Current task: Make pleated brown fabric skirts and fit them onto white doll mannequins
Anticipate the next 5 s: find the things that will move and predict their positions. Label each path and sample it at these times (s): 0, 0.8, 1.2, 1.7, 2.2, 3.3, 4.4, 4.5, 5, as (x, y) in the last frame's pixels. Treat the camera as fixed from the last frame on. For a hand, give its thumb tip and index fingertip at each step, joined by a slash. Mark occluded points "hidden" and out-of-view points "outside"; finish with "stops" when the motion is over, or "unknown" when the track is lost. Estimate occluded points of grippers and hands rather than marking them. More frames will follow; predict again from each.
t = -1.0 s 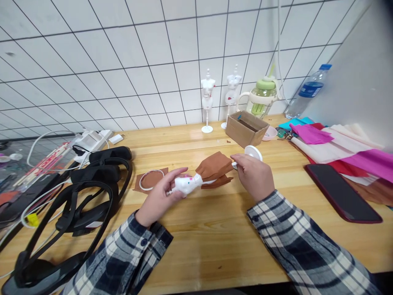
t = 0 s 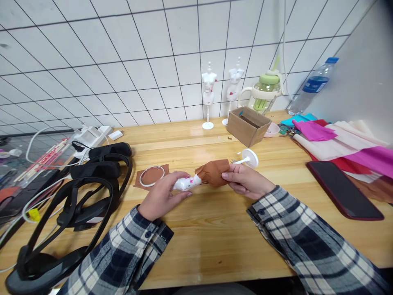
white doll mannequin with brown skirt: (207, 175) (202, 174) (205, 177) (208, 182) (209, 185) (209, 178) (195, 156) (196, 157) (210, 172)
black thread snips: hidden hidden hidden hidden hidden (239, 163) (237, 171) (245, 170) (245, 168)
left hand: (189, 192)/(187, 176) (179, 185)/(186, 180) (181, 189)/(191, 186) (186, 192)/(198, 191) (184, 192)/(197, 192) (183, 190)/(195, 189) (194, 184)/(188, 164) (190, 181)/(191, 168) (187, 187)/(199, 179)
right hand: (221, 175)/(218, 176) (233, 166)/(225, 171) (229, 164)/(226, 164) (221, 179)/(212, 174) (219, 184)/(213, 184) (230, 166)/(230, 160) (233, 170)/(224, 170) (229, 171)/(219, 167) (224, 179)/(209, 167)

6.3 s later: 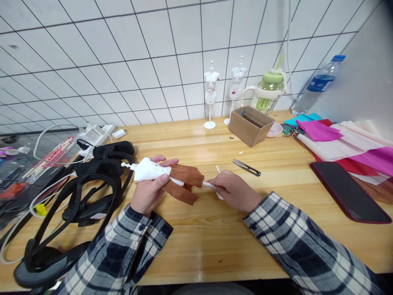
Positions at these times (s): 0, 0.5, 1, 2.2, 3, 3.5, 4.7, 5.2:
white doll mannequin with brown skirt: (177, 175) (176, 178) (177, 177) (184, 184) (177, 171) (188, 173) (196, 180) (193, 178)
left hand: (169, 175)/(165, 158) (167, 183)/(163, 161) (169, 179)/(164, 163) (166, 188)/(170, 168) (173, 174)/(160, 166) (183, 182)/(166, 172) (190, 186)/(175, 174) (187, 186)/(172, 173)
right hand: (214, 186)/(208, 189) (213, 188)/(206, 189) (215, 186)/(207, 187) (230, 190)/(221, 203) (242, 157)/(233, 157) (218, 178)/(214, 173) (215, 190)/(210, 180) (216, 178)/(217, 181)

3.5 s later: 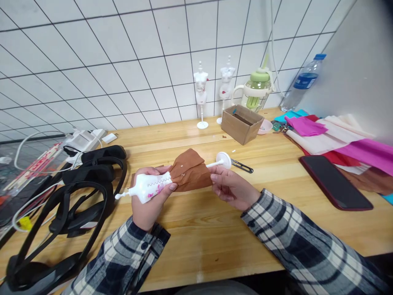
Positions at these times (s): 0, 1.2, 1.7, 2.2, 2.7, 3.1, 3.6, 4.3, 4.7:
white doll mannequin with brown skirt: (178, 175) (187, 181) (183, 179) (171, 171) (212, 134) (216, 121) (211, 125) (217, 122) (217, 122)
brown fabric piece: (135, 179) (135, 179) (135, 179) (135, 179) (135, 179) (155, 180) (175, 170) (174, 173) (189, 173)
thin white tape ring: hidden (145, 179) (145, 179) (145, 179) (145, 179) (144, 176) (171, 165) (139, 166) (135, 172)
left hand: (175, 184)/(156, 175) (182, 188)/(167, 177) (179, 188)/(163, 176) (166, 174)/(154, 167) (162, 174)/(151, 160) (162, 182)/(163, 181) (173, 179)/(178, 170) (150, 167)/(152, 166) (173, 174)/(181, 165)
right hand: (210, 178)/(206, 173) (207, 190)/(203, 181) (208, 178)/(210, 181) (216, 176)/(209, 165) (218, 166)/(212, 166) (213, 148)/(209, 147) (215, 148)/(217, 151) (234, 163)/(235, 158) (242, 164)/(242, 163)

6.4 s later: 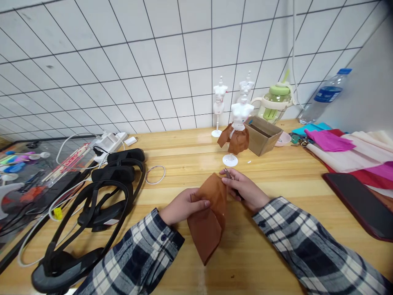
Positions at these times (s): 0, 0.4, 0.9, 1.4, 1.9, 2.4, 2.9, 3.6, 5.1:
brown fabric piece: (209, 216) (203, 187) (208, 187) (205, 206) stops
black thread snips: (232, 182) (231, 178) (234, 186) (235, 187) (237, 188) (238, 190) (238, 188) (237, 191) (233, 194)
left hand: (212, 203)/(213, 201) (195, 183)/(197, 176) (192, 185)/(199, 178) (202, 194)/(207, 189) (203, 198)/(207, 183) (205, 193)/(210, 183) (204, 198)/(207, 180) (203, 199)/(207, 181) (202, 201)/(206, 185)
right hand: (222, 179)/(223, 177) (224, 178)/(223, 183) (219, 188)/(216, 179) unknown

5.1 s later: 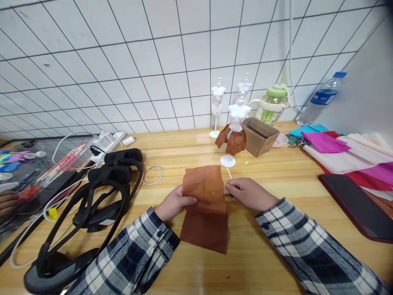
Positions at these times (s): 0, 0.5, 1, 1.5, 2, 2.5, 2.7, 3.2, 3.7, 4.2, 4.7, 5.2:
left hand: (199, 201)/(203, 185) (199, 201)/(203, 186) (202, 197)/(207, 186) (202, 198)/(206, 183) (200, 195)/(202, 181) (200, 193)/(203, 182) (198, 192)/(201, 180) (200, 195)/(203, 181) stops

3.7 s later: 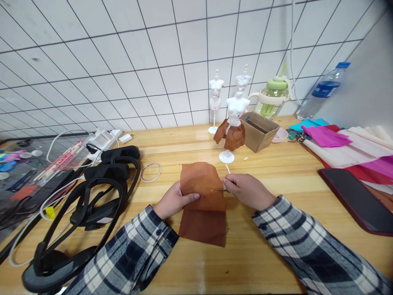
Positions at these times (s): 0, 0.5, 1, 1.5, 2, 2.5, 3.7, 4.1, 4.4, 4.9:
right hand: (224, 180)/(233, 191) (225, 180)/(233, 191) (226, 179)/(233, 191) (226, 179)/(234, 190) (226, 180)/(234, 191) (225, 180)/(233, 190) (224, 180)/(233, 194) (222, 181)/(226, 188) stops

